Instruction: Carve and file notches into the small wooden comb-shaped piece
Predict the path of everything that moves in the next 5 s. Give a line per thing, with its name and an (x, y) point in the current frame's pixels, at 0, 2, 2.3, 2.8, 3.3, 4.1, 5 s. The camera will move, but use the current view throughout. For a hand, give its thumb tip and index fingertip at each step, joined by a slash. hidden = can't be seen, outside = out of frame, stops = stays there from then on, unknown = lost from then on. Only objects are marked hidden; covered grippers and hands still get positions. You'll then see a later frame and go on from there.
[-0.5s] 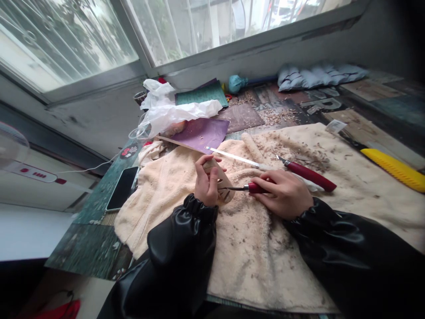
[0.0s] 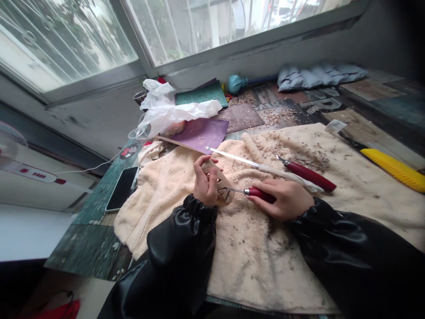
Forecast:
left hand: (215, 170)/(211, 159) (224, 171)/(222, 151) (225, 172)/(225, 154) (222, 168)/(222, 154) (220, 172)/(217, 151) (221, 172)/(218, 151) (230, 180)/(229, 161)

